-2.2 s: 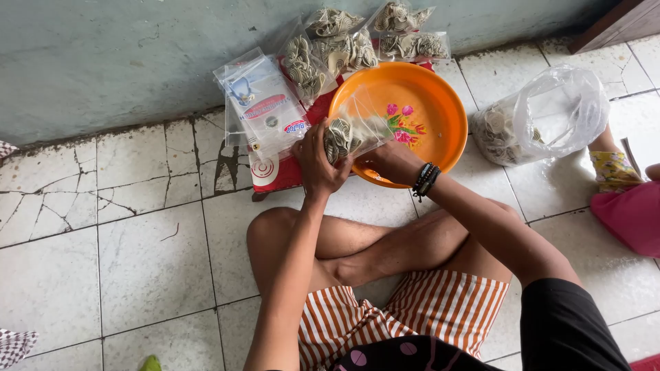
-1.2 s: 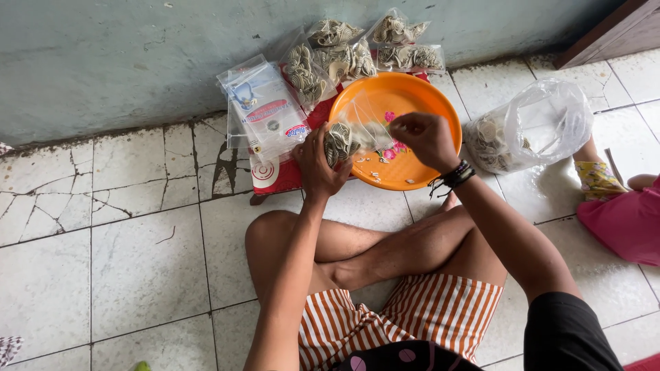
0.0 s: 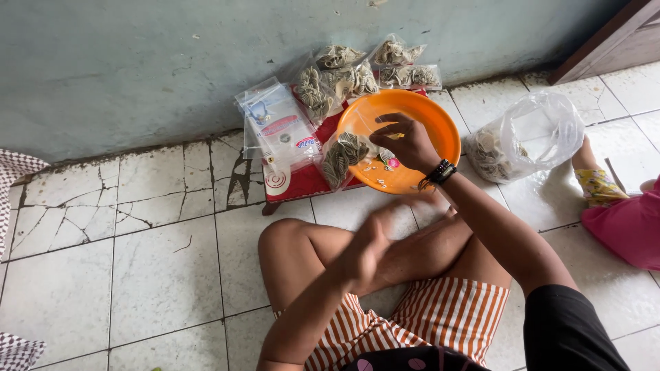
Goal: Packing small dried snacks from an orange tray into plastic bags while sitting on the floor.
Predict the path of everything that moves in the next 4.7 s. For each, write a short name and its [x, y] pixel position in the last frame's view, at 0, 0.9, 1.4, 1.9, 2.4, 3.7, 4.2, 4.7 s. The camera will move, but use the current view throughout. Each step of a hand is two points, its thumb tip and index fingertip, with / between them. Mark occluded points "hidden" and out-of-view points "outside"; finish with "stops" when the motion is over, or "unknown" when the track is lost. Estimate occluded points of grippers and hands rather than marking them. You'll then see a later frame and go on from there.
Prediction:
clear zip bag partly filled with dried snacks: [346, 153] [363, 130] [367, 144] [362, 147] [355, 149] [349, 142] stops
left hand: [373, 223]/[432, 208] [336, 139]/[303, 130] [337, 148]/[335, 145] [357, 156]/[348, 138] [348, 155]/[337, 136] [330, 141]/[335, 134] stops
right hand: [372, 140]/[373, 137] [396, 122]/[395, 114] [405, 129]/[407, 122] [389, 144]/[381, 145] [383, 149]/[376, 140] [390, 184]/[391, 159] [375, 172]/[370, 163] [368, 174]/[362, 168]

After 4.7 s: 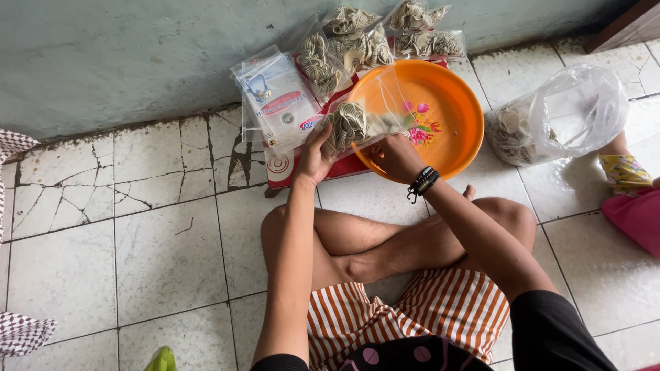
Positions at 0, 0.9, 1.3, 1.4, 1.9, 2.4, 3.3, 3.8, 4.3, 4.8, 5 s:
left hand: [330, 124]/[336, 116] [329, 124]/[335, 117] [325, 124]/[331, 117] [323, 121]/[332, 114] [322, 123]/[330, 118] stops
right hand: [373, 157]/[366, 151] [432, 92]/[440, 87] [408, 95]/[408, 89] [417, 88]/[418, 83] [380, 145]/[381, 129] [388, 134]/[391, 129] [400, 96]/[397, 87] [390, 147]/[393, 127] [389, 147]/[392, 132] [384, 151]/[385, 134] [374, 150]/[374, 133]

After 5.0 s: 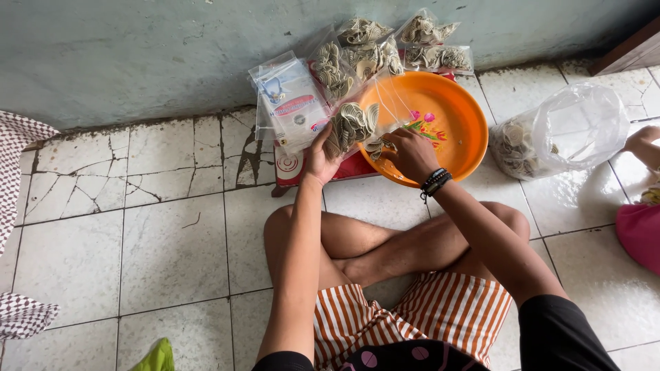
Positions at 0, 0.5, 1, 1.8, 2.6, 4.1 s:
clear zip bag partly filled with dried snacks: [357, 121] [357, 121] [359, 121] [353, 125] [352, 122] [343, 120]
shell-shaped striped snack chip: [407, 162] [407, 162] [407, 162] [407, 162] [407, 162] [391, 126]
left hand: [330, 124]/[340, 119] [329, 122]/[342, 119] [329, 122]/[340, 119] [325, 123]/[337, 121] [324, 124]/[338, 120] [317, 114]/[333, 111]
right hand: [382, 155]/[384, 139] [388, 146]/[389, 146] [389, 144]/[390, 142] [405, 129]/[399, 118] [400, 88]/[402, 75] [402, 125]/[396, 114]

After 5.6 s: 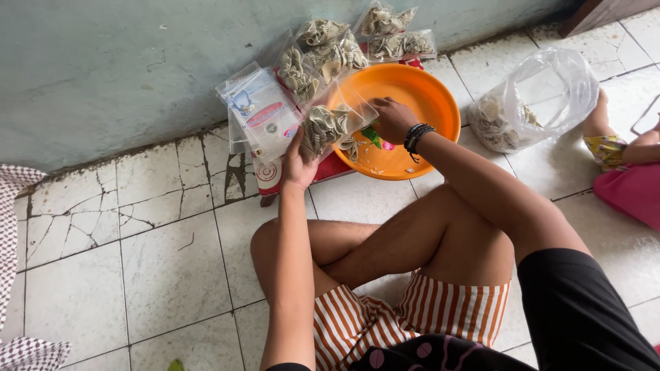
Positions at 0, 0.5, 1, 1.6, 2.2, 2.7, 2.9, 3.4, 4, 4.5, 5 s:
oval striped snack chip: hidden hidden [386, 117] [372, 79] [357, 95] [354, 107] [354, 112] [347, 117] [349, 119] [350, 119] hidden
right hand: [374, 125]/[364, 106] [372, 131]/[373, 126] [380, 130]/[383, 117] [379, 83]/[384, 69] [368, 98]/[367, 84] [363, 102]/[364, 91] [364, 102]/[363, 104] [358, 102]/[363, 123] [364, 126]/[359, 114] [364, 126]/[356, 121] [364, 132]/[354, 119]

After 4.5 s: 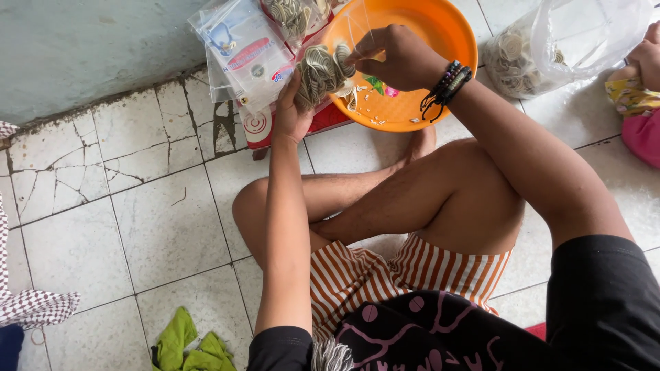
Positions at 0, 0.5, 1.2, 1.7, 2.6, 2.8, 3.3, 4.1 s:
left hand: [295, 74]/[311, 66] [295, 75]/[310, 66] [293, 80]/[297, 71] [288, 77]/[298, 71] [288, 77]/[304, 64] [281, 73]/[297, 69] stops
right hand: [361, 67]/[351, 61] [362, 76]/[350, 59] [344, 91]/[343, 73] [344, 84]/[345, 70] [377, 25]/[387, 13] [382, 92]/[379, 62] [362, 89]/[365, 81] [340, 99]/[348, 88]

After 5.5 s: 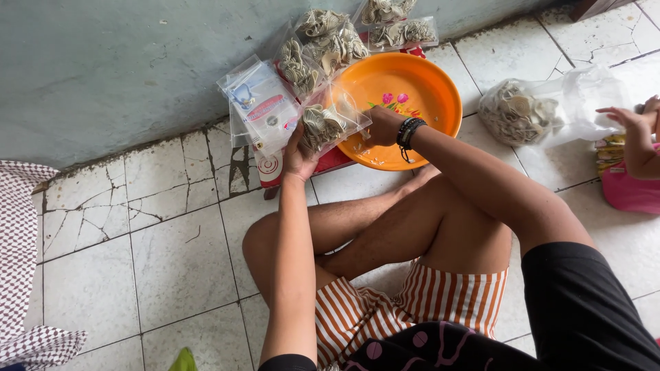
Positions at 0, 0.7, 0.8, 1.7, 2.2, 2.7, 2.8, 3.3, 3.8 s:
right hand: [363, 148]/[365, 135] [370, 133]/[372, 127] [367, 131]/[371, 122] [368, 69]/[366, 68] [370, 134]/[369, 111] [368, 134]/[368, 122] [369, 135]/[372, 123] [383, 77]/[384, 63] [359, 91]/[363, 80]

